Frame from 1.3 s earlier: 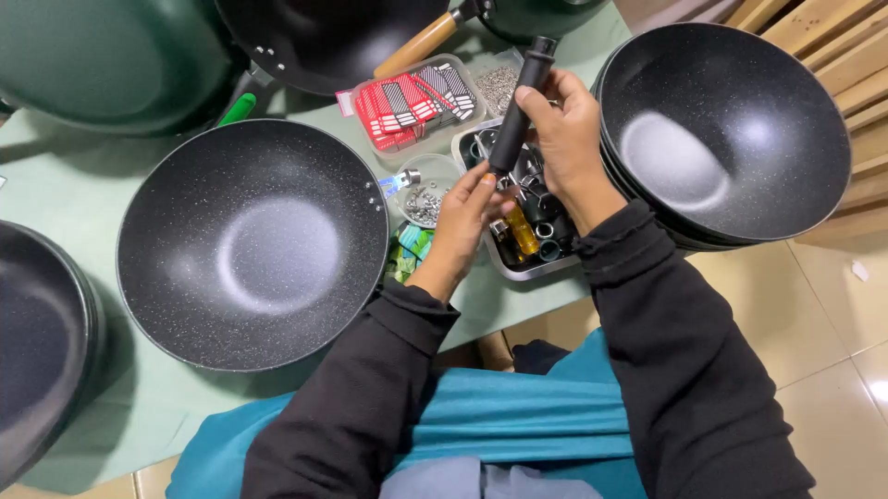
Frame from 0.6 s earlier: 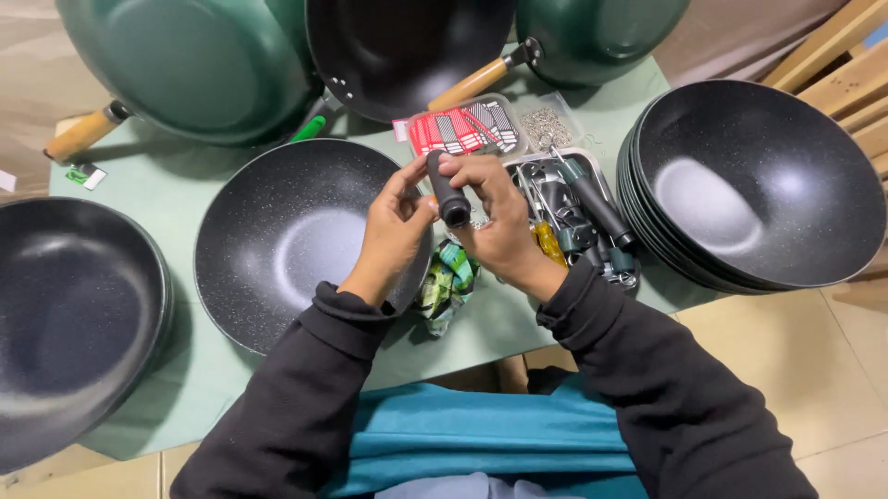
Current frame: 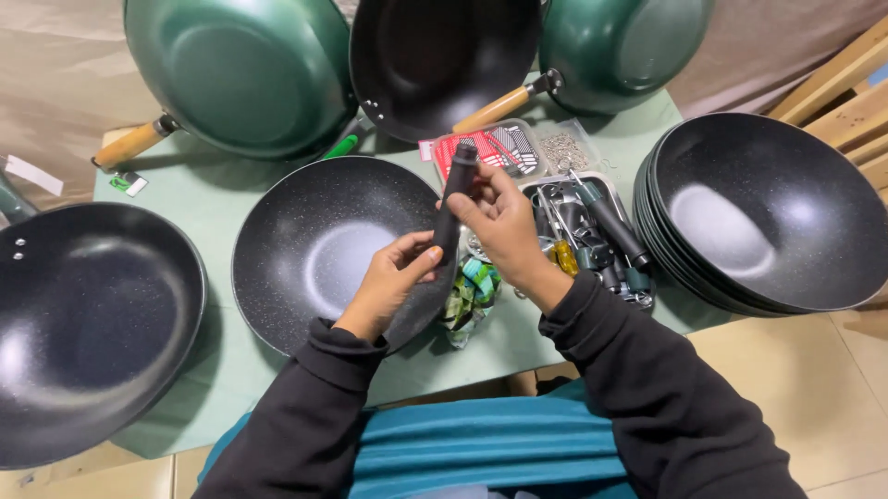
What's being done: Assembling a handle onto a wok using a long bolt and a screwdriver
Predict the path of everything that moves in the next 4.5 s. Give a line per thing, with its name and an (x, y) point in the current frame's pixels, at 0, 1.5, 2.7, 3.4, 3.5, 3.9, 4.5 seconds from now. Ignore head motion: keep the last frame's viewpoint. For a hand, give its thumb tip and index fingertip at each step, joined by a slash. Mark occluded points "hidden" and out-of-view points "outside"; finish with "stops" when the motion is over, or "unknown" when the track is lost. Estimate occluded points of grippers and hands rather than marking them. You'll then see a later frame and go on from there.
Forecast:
black cylindrical wok handle: (455, 198) (437, 209) (438, 217) (501, 190) (509, 202) (508, 219) (502, 218)
left hand: (439, 250)/(441, 234) (452, 251)/(440, 239) (444, 248)/(448, 225) (452, 235)/(449, 214) (455, 245)/(452, 219) (463, 264)/(458, 228) (459, 269)/(460, 233)
right hand: (449, 196)/(462, 165) (439, 197)/(433, 184) (434, 214)/(440, 184) (489, 199)/(492, 183) (491, 209)/(494, 195) (481, 220)/(486, 207) (470, 223)/(477, 204)

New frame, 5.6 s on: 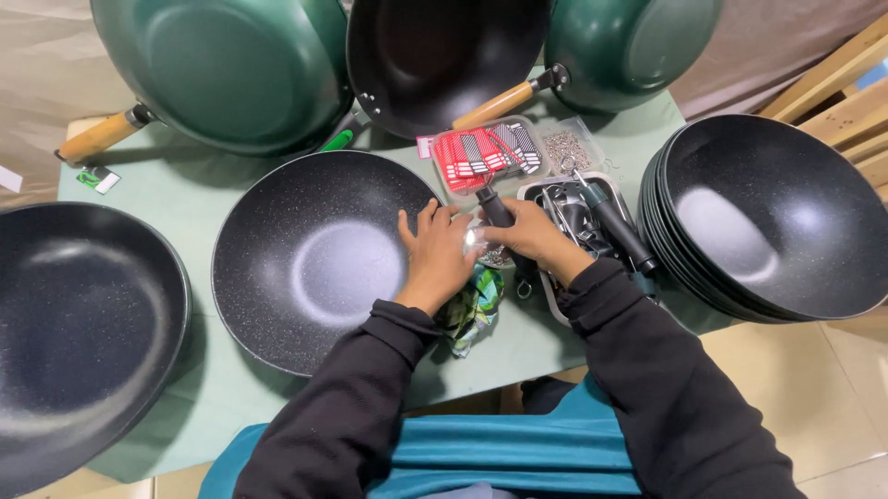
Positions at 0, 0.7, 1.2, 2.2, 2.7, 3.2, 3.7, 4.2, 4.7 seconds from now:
black cylindrical wok handle: (505, 226) (511, 217) (521, 213) (515, 192) (527, 202) (527, 209) (526, 220) stops
right hand: (475, 233)/(481, 217) (492, 220)/(495, 197) (508, 227)/(498, 202) (500, 208)/(491, 178) (509, 219)/(503, 198) (513, 226)/(505, 205) (517, 237)/(504, 213) (517, 236)/(505, 218) (510, 235)/(497, 218)

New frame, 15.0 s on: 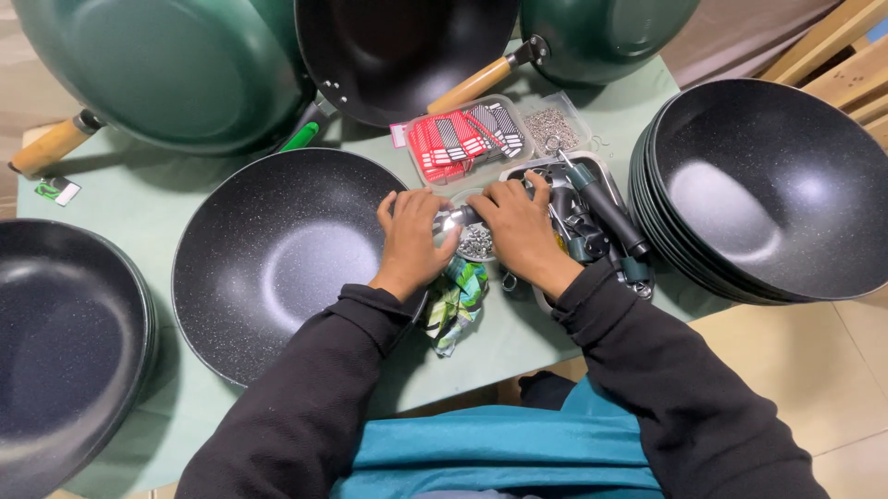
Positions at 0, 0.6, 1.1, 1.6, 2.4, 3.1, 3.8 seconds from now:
right hand: (497, 218)/(474, 205) (507, 218)/(478, 202) (502, 217)/(477, 202) (496, 221)/(468, 206) (499, 214)/(479, 202) (484, 221)/(468, 204) (480, 226)/(469, 207)

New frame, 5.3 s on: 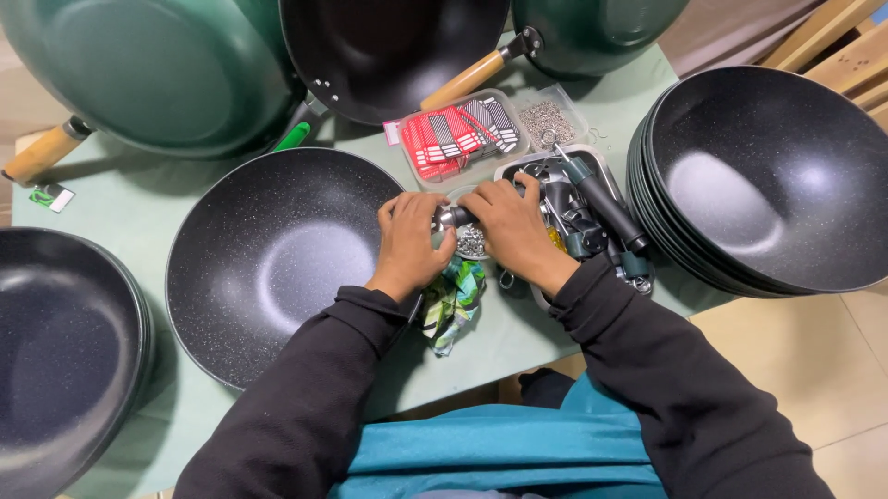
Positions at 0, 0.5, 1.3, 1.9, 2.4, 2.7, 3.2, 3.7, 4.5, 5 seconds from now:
black speckled wok with metal handle socket: (291, 270) (290, 273) (291, 277) (290, 278) (291, 279) (290, 277) (290, 278) (290, 279) (281, 281) (279, 283)
right hand: (483, 220)/(465, 206) (480, 211)/(458, 204) (478, 212)/(466, 200) (476, 211)/(460, 204) (482, 213)/(461, 206) (479, 210)/(462, 206) (474, 211)/(458, 201) (475, 209)/(459, 206) (468, 219)/(458, 200) (507, 213)/(496, 179)

